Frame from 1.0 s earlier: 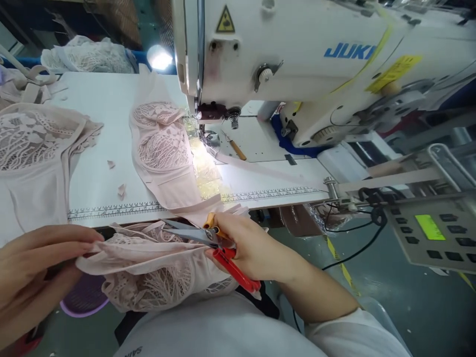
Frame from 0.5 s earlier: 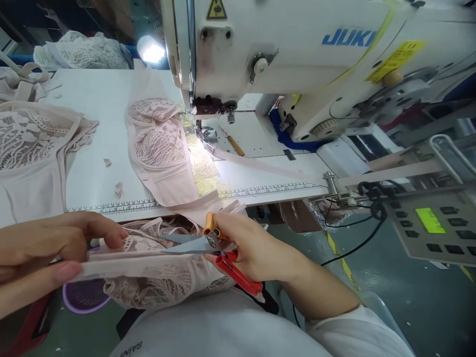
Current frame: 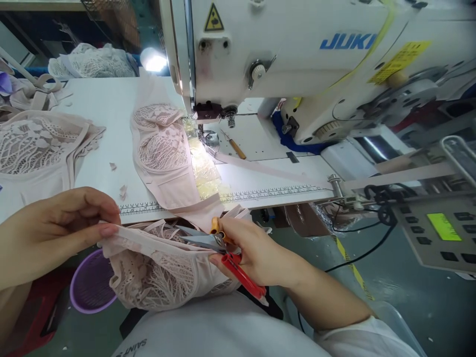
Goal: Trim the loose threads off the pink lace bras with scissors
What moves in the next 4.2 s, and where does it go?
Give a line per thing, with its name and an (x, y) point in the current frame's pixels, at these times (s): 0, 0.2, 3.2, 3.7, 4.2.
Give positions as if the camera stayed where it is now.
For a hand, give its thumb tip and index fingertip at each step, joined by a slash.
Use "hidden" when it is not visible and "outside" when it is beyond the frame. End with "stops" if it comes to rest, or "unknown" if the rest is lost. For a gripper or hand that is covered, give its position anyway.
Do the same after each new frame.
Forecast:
red and orange handled scissors: (225, 248) (230, 253) (224, 176) stops
pink lace bra: (164, 273) (167, 274) (159, 273) (158, 266) (167, 260)
right hand: (214, 260)/(228, 251) (220, 261)/(227, 256) (193, 243)/(197, 250) (188, 246)/(193, 248) (191, 249)/(197, 248)

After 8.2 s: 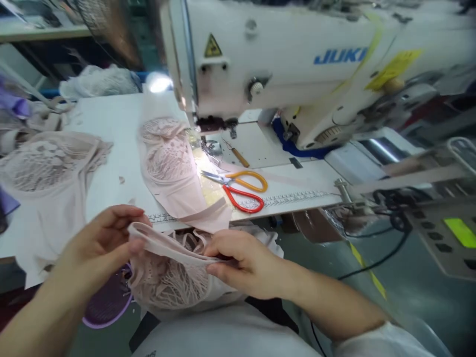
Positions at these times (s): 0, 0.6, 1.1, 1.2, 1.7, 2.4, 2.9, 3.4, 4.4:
pink lace bra: (176, 275) (177, 284) (180, 283) (179, 283) (165, 282) (177, 281) (174, 300) (182, 293) (162, 281)
left hand: (146, 235)/(138, 215) (138, 236)/(146, 256) (163, 223)/(158, 225) (163, 224)/(156, 228) (134, 217)/(135, 225) (159, 223)/(155, 228) (189, 239)/(186, 256) (182, 235)/(186, 233) (137, 237)/(123, 237)
right hand: (206, 268)/(204, 270) (212, 266)/(218, 271) (211, 248)/(212, 255) (212, 247)/(210, 253) (198, 260)/(204, 263) (209, 272)/(214, 275) (176, 248)/(186, 236) (180, 227)/(190, 228) (177, 288)/(188, 283)

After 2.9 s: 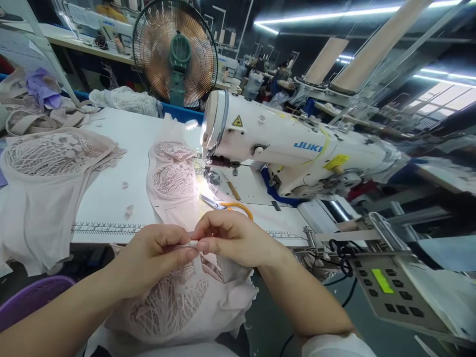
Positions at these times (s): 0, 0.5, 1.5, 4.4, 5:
red and orange handled scissors: (222, 207) (222, 207) (222, 207) (230, 213) (212, 266)
pink lace bra: (178, 300) (181, 299) (153, 291) hidden (161, 298)
left hand: (197, 248)/(188, 265) (188, 245)/(190, 245) (137, 241)/(124, 239) unknown
right hand: (192, 250)/(196, 244) (189, 236)/(197, 239) (168, 299)/(177, 298) (238, 223)/(236, 217) (204, 306)/(222, 274)

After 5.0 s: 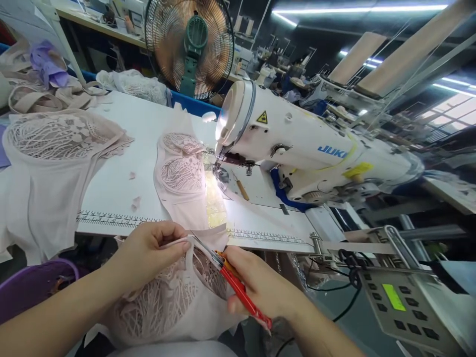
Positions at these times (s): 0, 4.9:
red and orange handled scissors: (225, 270) (269, 279)
pink lace bra: (171, 299) (159, 298)
left hand: (193, 242)/(184, 254) (110, 240)/(92, 242)
right hand: (215, 311)/(231, 276) (243, 286)/(255, 291)

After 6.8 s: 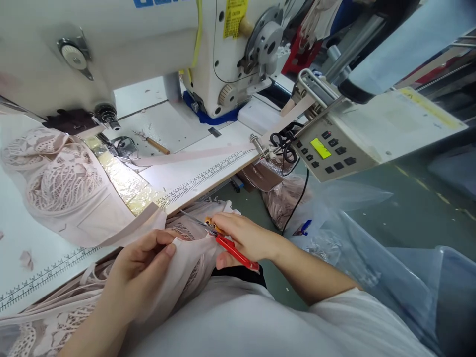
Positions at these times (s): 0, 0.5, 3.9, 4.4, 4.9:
red and orange handled scissors: (219, 234) (215, 241) (254, 242) (215, 225) (210, 218)
pink lace bra: (178, 273) (178, 287) outside (104, 336) (168, 285)
left hand: (173, 243)/(180, 246) (178, 254)/(188, 255) unknown
right hand: (206, 267)/(225, 235) (188, 261)/(195, 244) (224, 261)/(235, 252) (193, 240)/(202, 229) (191, 249)/(200, 232)

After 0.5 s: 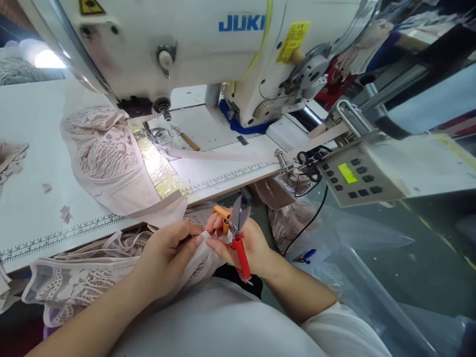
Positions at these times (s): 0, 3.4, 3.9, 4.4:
red and orange handled scissors: (234, 233) (275, 241) (233, 221) (230, 213)
pink lace bra: (195, 265) outside (123, 290) (186, 260)
right hand: (207, 244)/(215, 232) (240, 253)/(251, 247) (211, 229)/(220, 222) (209, 236)/(219, 223)

